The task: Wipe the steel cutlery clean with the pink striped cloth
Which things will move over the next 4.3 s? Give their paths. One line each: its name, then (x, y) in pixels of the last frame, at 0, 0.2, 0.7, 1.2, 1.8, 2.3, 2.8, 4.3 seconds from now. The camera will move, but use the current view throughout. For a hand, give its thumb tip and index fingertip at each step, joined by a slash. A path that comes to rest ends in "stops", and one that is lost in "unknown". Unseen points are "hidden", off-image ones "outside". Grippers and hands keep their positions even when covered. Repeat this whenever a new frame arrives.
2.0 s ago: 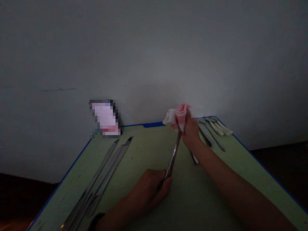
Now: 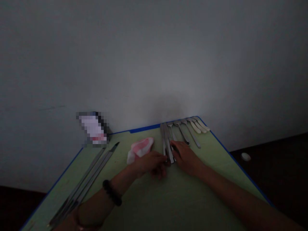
pink and white striped cloth: (141, 150) (141, 150) (136, 139) (136, 139) (136, 139) (136, 139) (132, 151) (167, 113)
steel table knife: (83, 180) (83, 180) (83, 180) (83, 180) (83, 180) (85, 177) (87, 174) (128, 138)
left hand: (171, 157)/(169, 168) (171, 156)/(164, 171) (162, 153)/(163, 142) (159, 157)/(162, 148) (97, 172)/(97, 164) (91, 177)/(87, 179) (97, 157)/(97, 159) (141, 122)/(134, 125)
right hand: (173, 152)/(170, 142) (175, 154)/(169, 143) (171, 164)/(169, 148) (171, 159)/(167, 148) (137, 155)/(134, 145) (136, 158)/(134, 150) (132, 160)/(134, 150) (166, 105)/(157, 106)

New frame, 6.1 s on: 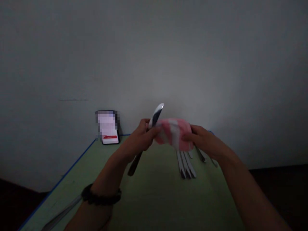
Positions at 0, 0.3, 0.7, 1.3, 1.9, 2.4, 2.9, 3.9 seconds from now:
pink and white striped cloth: (174, 133) (183, 123) (180, 127) (200, 116) (184, 129) (194, 121) (183, 127) (182, 131)
steel table knife: (147, 138) (153, 143) (164, 143) (178, 145) (170, 143) (177, 148) (181, 135) (179, 139)
left hand: (160, 129)/(158, 130) (165, 130)/(163, 124) (174, 131)/(169, 130) (185, 138)/(182, 143) (178, 131)/(179, 144) (185, 147)/(181, 160) (179, 143)/(177, 155) (180, 146)/(176, 163)
right hand: (184, 139)/(180, 138) (192, 123)/(187, 119) (185, 121)/(181, 124) (200, 116)/(202, 115) (192, 119)/(190, 124) (194, 118)/(190, 115) (183, 131)/(182, 135) (183, 131)/(178, 132)

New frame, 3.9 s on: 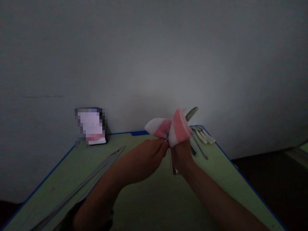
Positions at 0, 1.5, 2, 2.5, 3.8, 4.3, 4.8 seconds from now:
pink and white striped cloth: (172, 128) (179, 132) (213, 121) hidden (170, 135) (201, 121) (172, 133)
steel table knife: (168, 137) (176, 135) (180, 153) (178, 146) (169, 146) (177, 144) (168, 135)
left hand: (169, 143)/(165, 160) (176, 144)/(169, 160) (170, 168)/(166, 176) (172, 156)/(170, 160) (169, 155)/(167, 163) (173, 155)/(163, 177) (164, 135)/(162, 147)
right hand: (172, 127)/(168, 129) (178, 126)/(164, 126) (209, 113)/(208, 121) unknown

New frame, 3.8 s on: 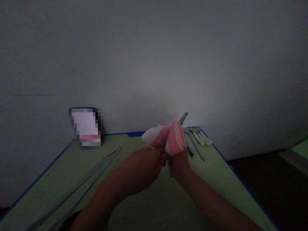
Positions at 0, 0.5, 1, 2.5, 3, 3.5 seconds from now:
pink and white striped cloth: (168, 137) (200, 123) (170, 135) (184, 134) (197, 127) (191, 128)
steel table knife: (167, 148) (175, 147) (167, 137) (173, 152) (182, 152) (179, 146)
left hand: (167, 157)/(165, 166) (171, 158)/(160, 181) (163, 137)/(160, 149) (166, 172)/(167, 168) (181, 164)/(176, 167) (177, 154)/(172, 155)
right hand: (168, 138)/(164, 138) (202, 113)/(200, 115) (170, 133)/(167, 130) (189, 124)/(184, 126) (201, 120)/(196, 120) (194, 119)/(188, 121)

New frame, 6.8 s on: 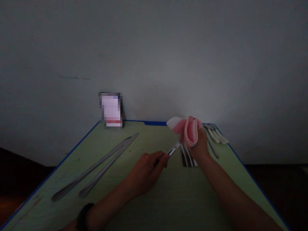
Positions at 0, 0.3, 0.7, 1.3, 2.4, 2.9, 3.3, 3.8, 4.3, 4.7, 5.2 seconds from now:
pink and white striped cloth: hidden (197, 127) (154, 166) (163, 168) (163, 168) (147, 159) (141, 158) (148, 163) (176, 129) (162, 138) (150, 146)
steel table knife: (174, 148) (163, 148) (141, 139) (182, 144) (179, 145) (176, 144) stops
steel table knife: (110, 164) (110, 164) (110, 164) (110, 164) (110, 164) (110, 164) (110, 159) (110, 155) (140, 147) (158, 167) (152, 171)
left hand: (169, 157)/(165, 169) (155, 158)/(152, 174) (147, 142)/(151, 147) (187, 144)/(183, 145) (183, 147)/(175, 152) (132, 146)/(128, 144) unknown

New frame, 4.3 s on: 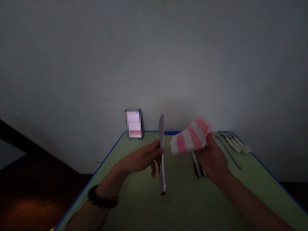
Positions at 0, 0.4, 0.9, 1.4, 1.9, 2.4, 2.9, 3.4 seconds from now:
pink and white striped cloth: (192, 137) (179, 146) (169, 154) (174, 149) (171, 154) (171, 150) (172, 150) (173, 138)
steel table knife: (162, 154) (178, 174) (172, 178) (169, 158) (171, 167) (170, 167) (172, 163) (170, 157)
left hand: (167, 151)/(167, 154) (182, 160)/(185, 160) (175, 169)/(177, 162) (167, 164)/(169, 159) (172, 172)/(174, 169) (170, 160)/(169, 174) (174, 165)/(170, 178) (170, 162)/(171, 172)
right hand: (207, 134)/(198, 129) (202, 144)/(186, 150) (176, 151)/(169, 151) (185, 148)/(175, 147) (175, 151)/(172, 151) (175, 157)/(175, 158) (175, 151)/(173, 157) (180, 147)/(176, 146)

